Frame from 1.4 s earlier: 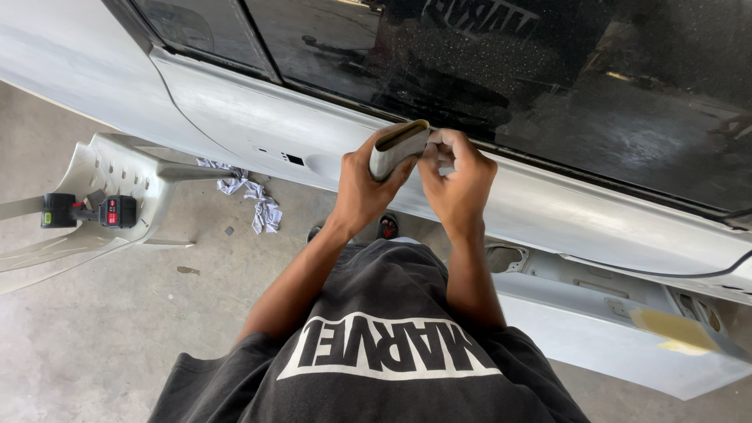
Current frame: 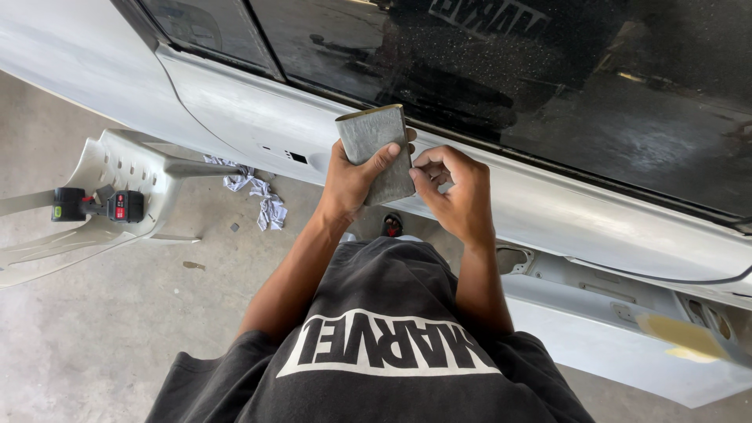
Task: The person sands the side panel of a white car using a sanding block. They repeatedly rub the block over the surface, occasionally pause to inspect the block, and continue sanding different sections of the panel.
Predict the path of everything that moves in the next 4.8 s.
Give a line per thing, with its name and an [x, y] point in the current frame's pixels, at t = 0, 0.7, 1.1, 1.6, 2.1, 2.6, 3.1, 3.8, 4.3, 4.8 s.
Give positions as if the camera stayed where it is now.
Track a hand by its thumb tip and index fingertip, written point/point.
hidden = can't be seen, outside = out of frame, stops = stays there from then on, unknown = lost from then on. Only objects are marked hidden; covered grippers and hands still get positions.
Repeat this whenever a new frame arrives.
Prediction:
gray sandpaper-wrapped sanding block: [377, 153] [358, 144] [351, 139] [345, 137] [323, 131] [353, 143] [358, 148] [359, 151] [358, 150] [349, 155]
left hand: [397, 148]/[401, 131] [376, 133]/[377, 115] [368, 127]/[369, 109] [362, 127]/[362, 109] [341, 122]/[342, 105] [357, 149]/[368, 116] [365, 157]/[377, 116] [372, 155]/[380, 120] [352, 166]/[356, 106] [347, 161]/[343, 110]
right hand: [414, 169]/[420, 163] [410, 184]/[415, 176] [406, 178]/[411, 175] [395, 179]/[402, 178] [392, 179]/[393, 167] [381, 165]/[398, 155] [385, 171]/[403, 159] [384, 173]/[402, 160] [384, 172]/[402, 159] [374, 176]/[394, 161]

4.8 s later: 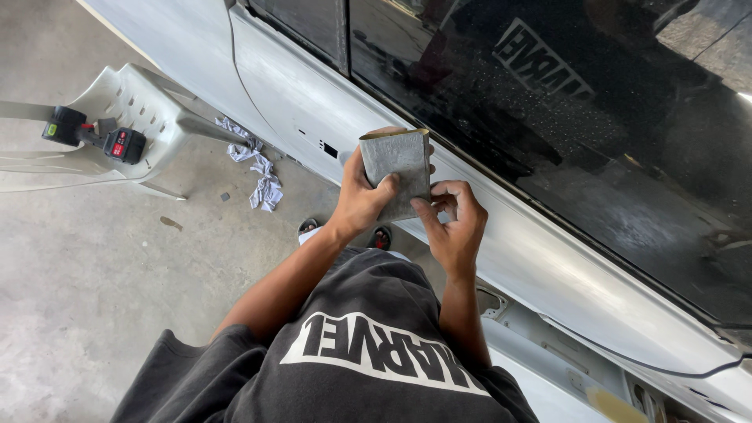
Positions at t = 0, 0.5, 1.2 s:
gray sandpaper-wrapped sanding block: [396, 174] [370, 167] [297, 122]
left hand: [396, 180]/[404, 131] [360, 176]/[373, 123] [285, 124]/[304, 77]
right hand: [413, 199]/[433, 190] [388, 191]/[408, 183] [314, 148]/[338, 145]

